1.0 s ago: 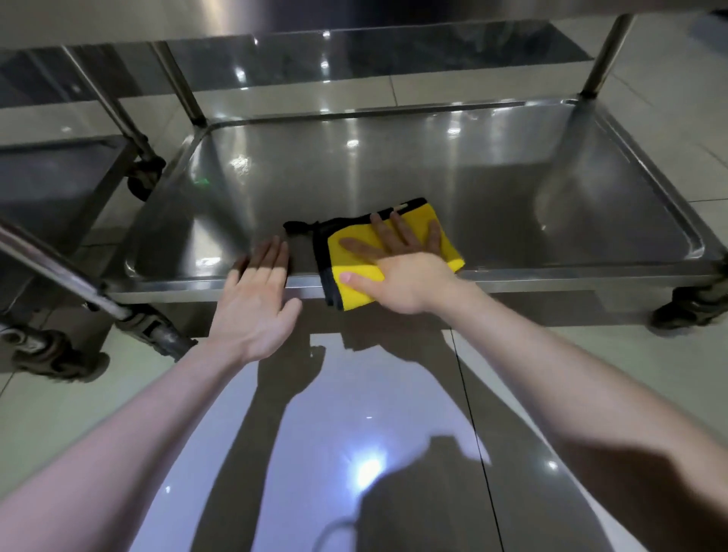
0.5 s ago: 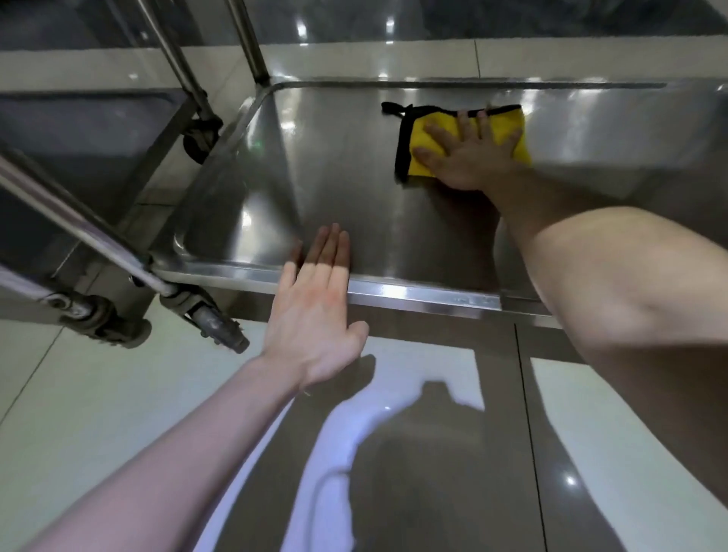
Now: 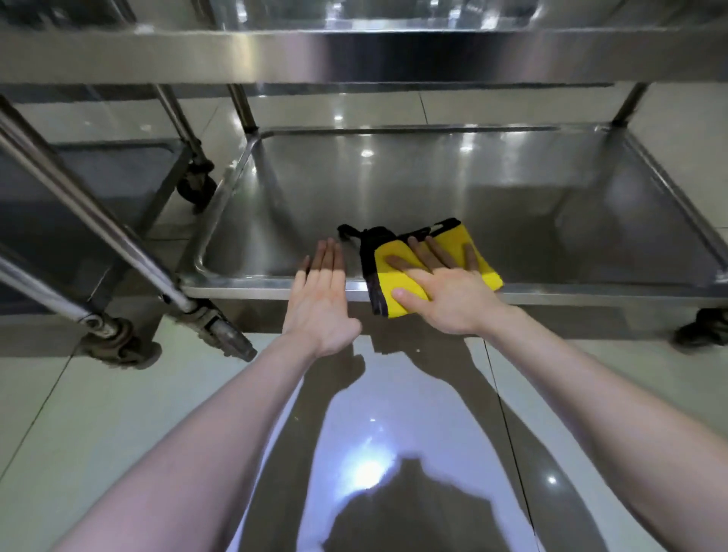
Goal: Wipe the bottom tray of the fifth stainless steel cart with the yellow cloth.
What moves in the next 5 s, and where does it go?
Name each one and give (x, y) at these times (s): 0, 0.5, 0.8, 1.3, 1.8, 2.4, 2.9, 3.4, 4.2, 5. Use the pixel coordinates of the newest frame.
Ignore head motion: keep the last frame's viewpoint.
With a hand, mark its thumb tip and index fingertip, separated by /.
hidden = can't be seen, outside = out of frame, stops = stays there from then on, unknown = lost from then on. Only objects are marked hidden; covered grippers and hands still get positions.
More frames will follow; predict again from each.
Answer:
yellow cloth with black trim: (428, 266) (382, 273) (337, 273) (291, 193) (252, 241) (372, 275) (279, 274) (187, 306) hidden hidden
left hand: (349, 318)/(334, 245) (175, 271)/(125, 276) (146, 230)/(140, 252) (145, 242)/(144, 269) (150, 242)/(142, 267) (180, 256)/(152, 283) (179, 312)/(182, 232) (126, 240)/(139, 240) unknown
right hand: (396, 289)/(392, 253) (347, 308)/(346, 259) (297, 299)/(301, 258) (246, 203)/(268, 181) (209, 263)/(217, 233) (382, 313)/(339, 282) (238, 260)/(257, 237) (141, 311)/(168, 284) outside unknown

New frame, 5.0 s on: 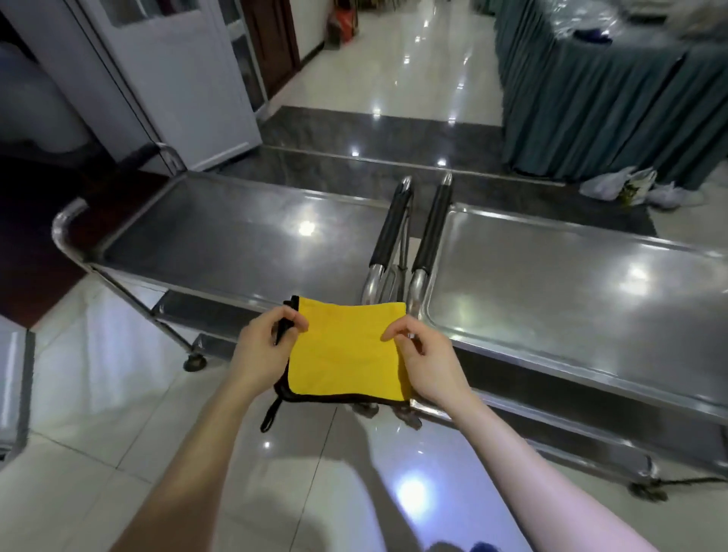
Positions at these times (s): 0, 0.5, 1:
yellow cloth with black trim: (346, 351) (367, 261) (385, 232)
left hand: (293, 329)/(305, 327) (335, 254)/(340, 235) (369, 230)/(371, 235)
right hand: (401, 336)/(388, 339) (410, 258)/(401, 244) (394, 242)/(401, 245)

